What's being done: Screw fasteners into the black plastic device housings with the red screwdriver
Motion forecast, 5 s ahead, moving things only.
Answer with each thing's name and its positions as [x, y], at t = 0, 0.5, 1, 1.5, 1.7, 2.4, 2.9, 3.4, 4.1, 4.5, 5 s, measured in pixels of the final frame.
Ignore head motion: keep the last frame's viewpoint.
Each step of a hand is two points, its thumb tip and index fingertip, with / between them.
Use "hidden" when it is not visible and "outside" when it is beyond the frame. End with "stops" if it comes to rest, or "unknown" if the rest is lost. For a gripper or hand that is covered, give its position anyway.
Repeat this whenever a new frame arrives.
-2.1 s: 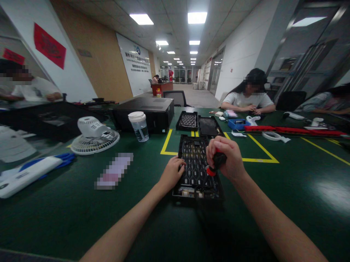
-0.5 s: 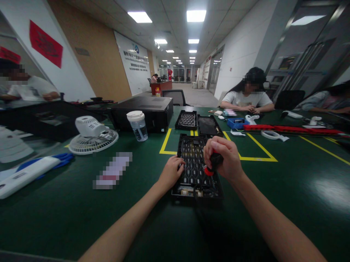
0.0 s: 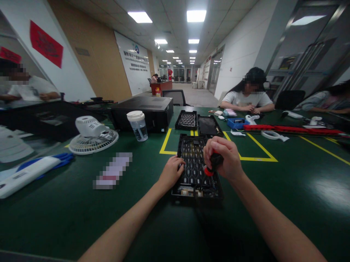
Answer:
right hand: [211, 144]/[213, 155] [220, 145]/[212, 155] [217, 146]/[210, 153] [212, 147]/[205, 153] [212, 146]/[206, 152] [211, 145]/[208, 147] [209, 145]/[209, 149] [206, 146]/[211, 149] [204, 148]/[213, 146] [201, 152]/[212, 146] [202, 154]/[206, 151]

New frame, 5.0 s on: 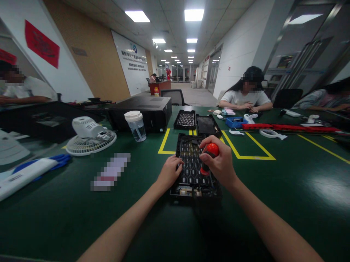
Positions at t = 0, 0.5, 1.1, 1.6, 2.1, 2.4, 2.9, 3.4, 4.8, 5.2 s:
right hand: [198, 154]/[202, 151] [215, 142]/[201, 150] [213, 144]/[199, 139] [214, 147]/[204, 148] [211, 149]/[203, 150] [211, 152]/[204, 151] [210, 153]/[209, 151] [210, 153]/[212, 150] [203, 154]/[213, 147] [199, 152]/[205, 143]

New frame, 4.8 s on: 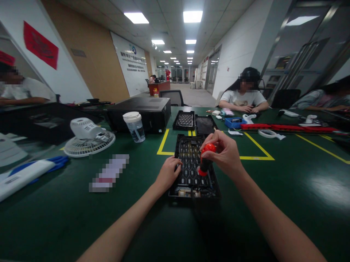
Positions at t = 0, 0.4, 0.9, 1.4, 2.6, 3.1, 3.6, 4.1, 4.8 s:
right hand: [200, 155]/[210, 148] [196, 152]/[202, 144] [197, 149]/[204, 150] [218, 142]/[205, 148] [212, 147]/[206, 149] [211, 148]/[206, 148] [211, 145]/[209, 145] [208, 147]/[212, 146] [202, 152]/[212, 149]

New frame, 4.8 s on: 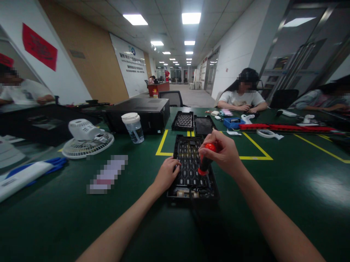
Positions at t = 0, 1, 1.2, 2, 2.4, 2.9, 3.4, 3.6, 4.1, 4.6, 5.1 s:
right hand: [198, 153]/[208, 149] [201, 147]/[212, 150] [203, 147]/[213, 152] [208, 140]/[204, 147] [205, 143]/[200, 149] [207, 146]/[197, 150] [208, 148]/[199, 150] [206, 149]/[199, 151] [203, 148]/[198, 149] [200, 147]/[201, 147] [199, 147]/[203, 147]

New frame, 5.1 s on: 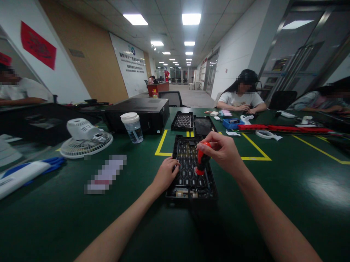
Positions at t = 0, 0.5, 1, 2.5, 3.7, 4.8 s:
right hand: [198, 147]/[202, 147] [197, 146]/[206, 148] [197, 144]/[209, 149] [199, 148]/[194, 150] [211, 146]/[208, 148] [207, 150]/[207, 152]

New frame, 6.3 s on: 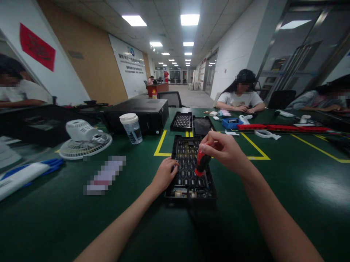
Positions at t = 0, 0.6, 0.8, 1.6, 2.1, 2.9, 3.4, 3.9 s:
right hand: [199, 147]/[211, 151] [199, 145]/[209, 151] [199, 144]/[210, 151] [200, 142]/[210, 152] [197, 143]/[208, 153] [197, 144]/[204, 147] [196, 148]/[195, 153] [202, 146]/[198, 155]

